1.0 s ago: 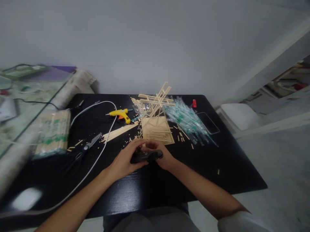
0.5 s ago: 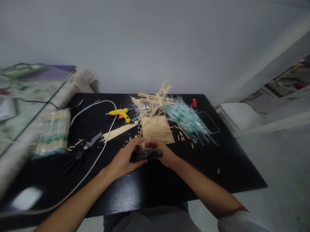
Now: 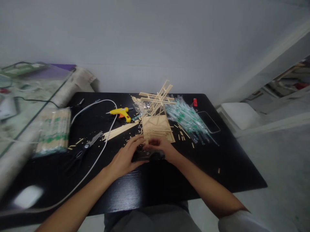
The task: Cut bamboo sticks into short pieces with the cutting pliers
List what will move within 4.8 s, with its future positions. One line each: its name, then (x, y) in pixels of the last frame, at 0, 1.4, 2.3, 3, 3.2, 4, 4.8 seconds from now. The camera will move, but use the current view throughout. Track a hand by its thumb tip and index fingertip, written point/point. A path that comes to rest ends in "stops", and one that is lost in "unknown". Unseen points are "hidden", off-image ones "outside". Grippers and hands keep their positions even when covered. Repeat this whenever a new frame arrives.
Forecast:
black cutting pliers: (149, 155) (123, 130) (121, 129) (135, 141) (132, 139) (130, 137) (144, 146)
long bamboo stick: hidden hidden (128, 129) (154, 160) (154, 161) (166, 160) (166, 155)
left hand: (144, 159)/(145, 140) (119, 135)/(117, 133) (121, 134)/(119, 133) (137, 147)/(135, 144) (137, 144)/(135, 144) (133, 141)/(135, 143) (140, 151)/(142, 147)
right hand: (145, 146)/(146, 147) (151, 145)/(150, 147) (149, 146)/(149, 149) (149, 160)/(142, 159) (148, 160)/(141, 158) (153, 144)/(147, 144) (156, 143)/(155, 144)

